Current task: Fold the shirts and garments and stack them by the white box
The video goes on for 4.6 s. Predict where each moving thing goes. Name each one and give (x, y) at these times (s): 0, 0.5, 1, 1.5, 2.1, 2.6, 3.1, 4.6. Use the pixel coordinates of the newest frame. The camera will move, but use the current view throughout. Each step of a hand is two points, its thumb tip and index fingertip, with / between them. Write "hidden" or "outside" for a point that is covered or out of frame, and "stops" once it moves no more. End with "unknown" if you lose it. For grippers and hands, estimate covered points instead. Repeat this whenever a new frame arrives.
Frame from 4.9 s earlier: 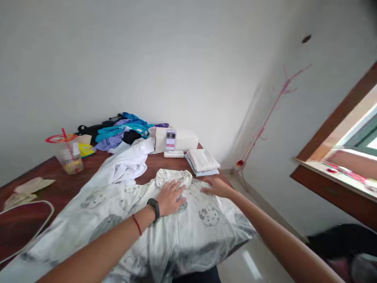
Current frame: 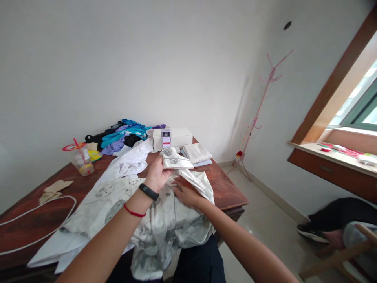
white shirt with gray cartoon print: (165, 214) (171, 210) (169, 211) (167, 209) (168, 210) (166, 209) (165, 210) (173, 211)
left hand: (168, 153)/(169, 151) (140, 202)/(139, 196) (162, 221)/(168, 210) (119, 183)/(121, 176) (121, 198)/(123, 192) (125, 190)/(126, 183) (119, 201)/(119, 193) (153, 175)/(149, 170)

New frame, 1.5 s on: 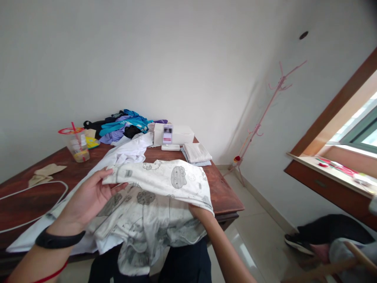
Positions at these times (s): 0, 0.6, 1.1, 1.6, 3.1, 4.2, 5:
left hand: (116, 174)/(119, 167) (116, 189)/(118, 183) (121, 182)/(122, 174) (113, 193)/(114, 184) (151, 170)/(147, 164) (92, 187)/(90, 181) (94, 220)/(110, 208)
right hand: (187, 196)/(189, 184) (186, 200)/(189, 191) unknown

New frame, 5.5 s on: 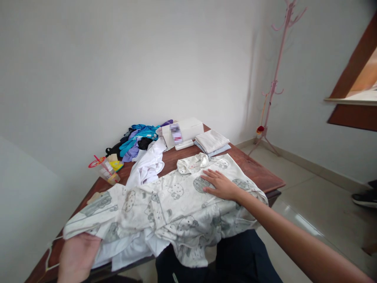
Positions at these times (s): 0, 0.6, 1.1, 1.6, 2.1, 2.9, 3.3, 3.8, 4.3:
white shirt with gray cartoon print: (193, 204) (199, 204) (194, 205) (202, 203) stops
left hand: (91, 209)/(101, 197) (142, 192)/(136, 182) (193, 220)/(188, 200) (195, 216)/(190, 207) (193, 209)/(186, 209) (193, 215)/(187, 213) (177, 185)/(184, 181) (167, 178)/(167, 185) (162, 181)/(159, 181)
right hand: (204, 189)/(200, 176) (167, 196)/(160, 204) (191, 175)/(191, 172) (236, 145)/(236, 142) (245, 165)/(244, 165) (245, 177)/(234, 169) (245, 178)/(235, 170) stops

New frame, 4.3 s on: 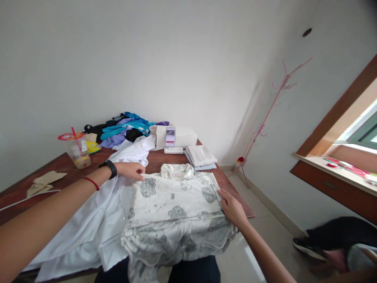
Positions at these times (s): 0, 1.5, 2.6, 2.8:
left hand: (143, 180)/(139, 179) (163, 210)/(164, 192) (192, 171)/(190, 172) (187, 172)/(188, 170)
right hand: (223, 200)/(217, 192) (214, 194)/(216, 196) (193, 208)/(197, 203) (198, 223)/(206, 222)

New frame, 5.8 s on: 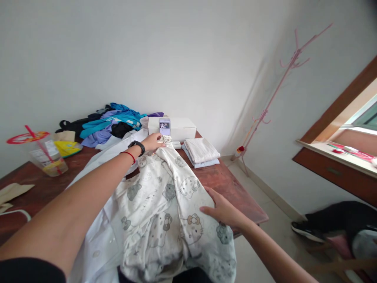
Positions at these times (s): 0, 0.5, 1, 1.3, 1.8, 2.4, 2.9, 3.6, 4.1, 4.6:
white shirt with gray cartoon print: (170, 208) (187, 209) (189, 207) (189, 204) (187, 204) (187, 206) (186, 208) (187, 211) (185, 208) (186, 212)
left hand: (167, 146)/(162, 142) (185, 176)/(191, 170) (221, 219)/(211, 217) (217, 213)/(214, 215) (215, 205)/(216, 203) (213, 205)/(215, 207) (236, 241)/(235, 241) (230, 251)/(232, 253) (229, 240)/(237, 247) (134, 259)/(166, 247)
right hand: (202, 206)/(199, 188) (225, 212)/(224, 204) (216, 240)/(218, 239) (216, 246)/(219, 240) (225, 235)/(230, 233) (245, 238)/(249, 246) (235, 251)/(231, 247) (234, 252)/(234, 250) (203, 219)/(196, 200) (195, 239)/(192, 239)

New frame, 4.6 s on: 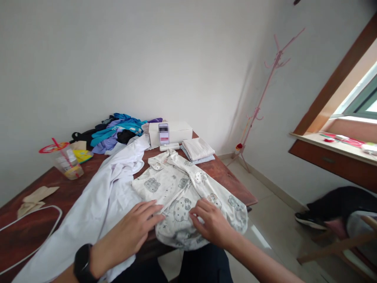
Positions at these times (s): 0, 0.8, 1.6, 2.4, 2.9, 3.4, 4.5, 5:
white shirt with gray cartoon print: (184, 197) (187, 195) (187, 198) (188, 199) (193, 202) (205, 197) stops
left hand: (145, 232)/(170, 223) (166, 228)/(174, 232) (179, 225)/(172, 232) (170, 226)/(176, 217) (152, 192)/(158, 193) (179, 162)/(179, 164) (182, 156)/(185, 150) (200, 176)/(199, 168)
right hand: (192, 215)/(190, 217) (166, 254)/(169, 244) (183, 236)/(189, 237) (225, 233)/(219, 236) (233, 230)/(225, 225) (247, 213)/(240, 209) (244, 216)/(248, 219) (245, 217)/(242, 218)

